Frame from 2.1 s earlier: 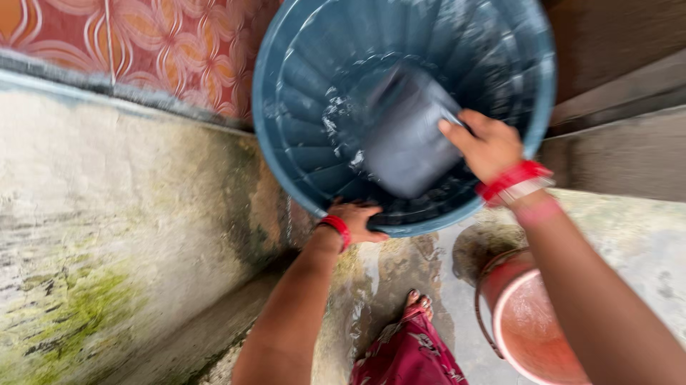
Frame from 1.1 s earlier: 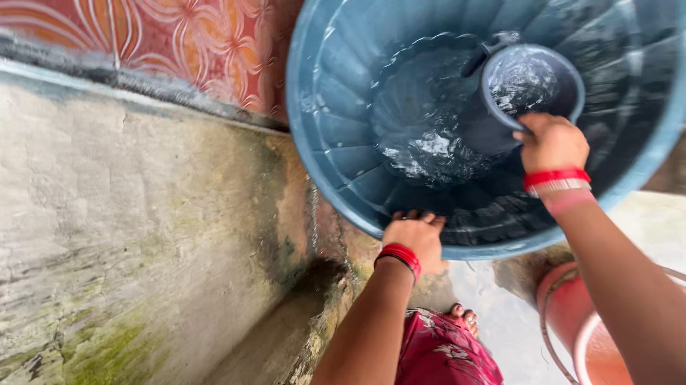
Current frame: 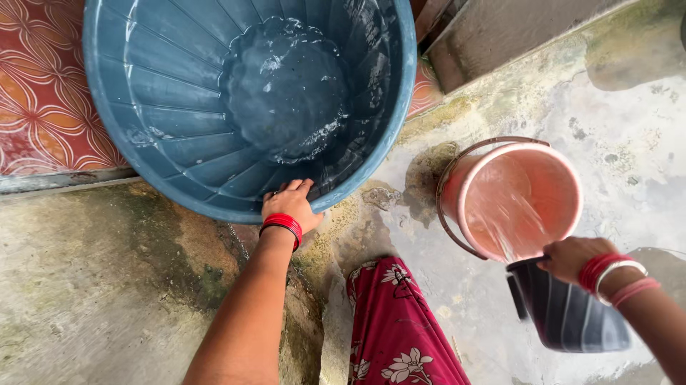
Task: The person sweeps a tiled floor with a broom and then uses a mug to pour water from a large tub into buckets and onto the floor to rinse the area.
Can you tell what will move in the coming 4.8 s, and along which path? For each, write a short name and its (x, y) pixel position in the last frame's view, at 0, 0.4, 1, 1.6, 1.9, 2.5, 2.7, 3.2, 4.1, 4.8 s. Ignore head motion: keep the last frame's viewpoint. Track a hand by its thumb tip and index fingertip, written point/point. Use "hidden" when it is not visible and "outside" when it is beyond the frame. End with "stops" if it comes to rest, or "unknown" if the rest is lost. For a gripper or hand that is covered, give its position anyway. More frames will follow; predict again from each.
dark blue-grey plastic mug: (570, 305) (490, 217) (273, 122) (315, 46) (455, 129) (640, 317) (637, 304) (287, 102) (305, 69) (546, 277)
left hand: (321, 213)/(308, 178) (315, 222)/(309, 183) (311, 218)/(305, 186) (313, 221)/(307, 183) (356, 207)/(336, 149) (487, 256)/(496, 228) (484, 244)/(499, 214) (251, 174)/(231, 143) (262, 165)/(233, 139) (449, 227)/(457, 197)
right hand: (542, 262)/(556, 266) (493, 151)/(498, 152) (296, 114)/(305, 103) (348, 86)/(343, 81) (493, 188)/(483, 177) (594, 259)/(596, 258) (599, 246)/(596, 243) (322, 76)/(321, 76) (311, 81)/(304, 69) (543, 260)/(549, 251)

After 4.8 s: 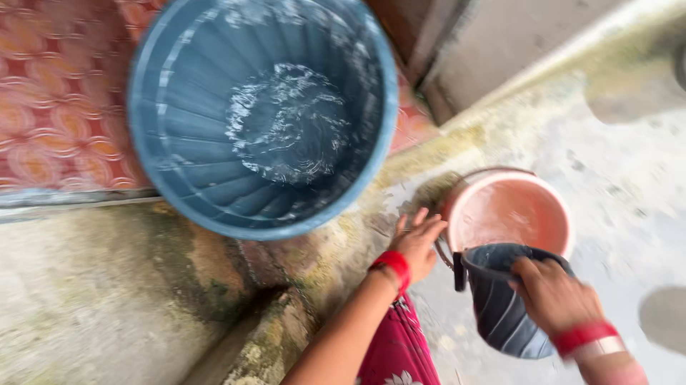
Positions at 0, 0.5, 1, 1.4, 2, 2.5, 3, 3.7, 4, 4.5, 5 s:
dark blue-grey plastic mug: (514, 299) (550, 323) (381, 224) (382, 242) stops
large blue ribbed plastic tub: (266, 112) (266, 112) (266, 112) (266, 112) (263, 130) (293, 207) (395, 346) outside outside outside (298, 203)
left hand: (432, 250)/(440, 223) (459, 269)/(449, 242) (336, 259)/(328, 240) (267, 249)/(273, 239) (224, 220)/(220, 221) (224, 213)/(208, 205) (332, 358)/(302, 318) outside outside outside (44, 43)/(45, 58)
right hand: (514, 284)/(521, 276) (551, 264)/(552, 255) (383, 254)/(380, 248) (382, 228)/(381, 209) (323, 220)/(310, 209) (332, 273)/(315, 257) outside outside outside outside (337, 29)/(313, 32)

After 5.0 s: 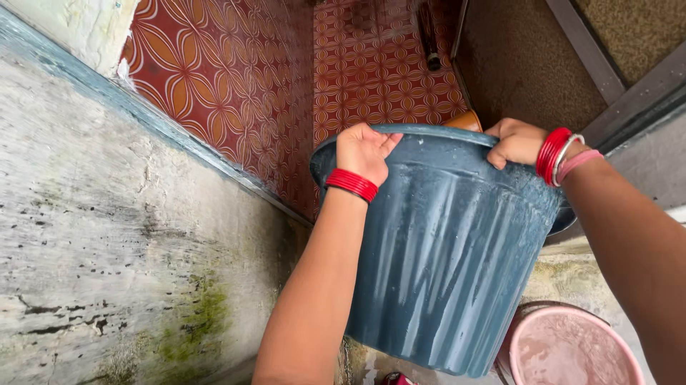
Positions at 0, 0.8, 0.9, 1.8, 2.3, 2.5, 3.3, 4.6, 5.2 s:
dark blue-grey plastic mug: (442, 326) (442, 326) (442, 326) (442, 326) (442, 326) (442, 326) (442, 326) (566, 365) (576, 366)
large blue ribbed plastic tub: (439, 246) (460, 288) (483, 309) outside outside outside outside stops
left hand: (374, 132)/(371, 137) (379, 272)/(370, 255) (400, 291)/(389, 275) outside outside/(569, 361) outside/(533, 362) outside/(417, 365) outside/(407, 360) outside
right hand: (499, 165)/(479, 160) outside/(455, 345) outside outside outside outside (477, 374)/(461, 363) outside/(594, 381) outside

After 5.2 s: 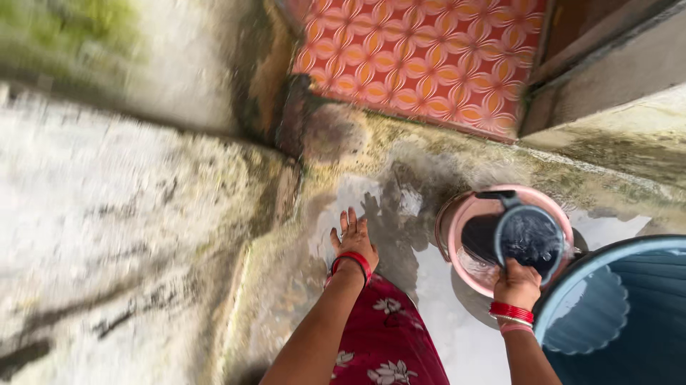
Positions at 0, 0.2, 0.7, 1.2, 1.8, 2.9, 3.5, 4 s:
dark blue-grey plastic mug: (517, 242) (481, 239) (419, 262) (443, 301) (337, 285) (477, 316) (365, 338) (340, 337)
left hand: (370, 247)/(361, 218) (361, 271)/(346, 241) (356, 314)/(356, 275) outside/(316, 350) outside (433, 361)/(438, 328) outside outside
right hand: (501, 270)/(503, 262) (485, 277)/(475, 270) (430, 285)/(436, 271) (449, 339)/(443, 331) (348, 313)/(345, 306) (502, 317)/(503, 306) (388, 366)/(378, 364) (357, 359)/(347, 354)

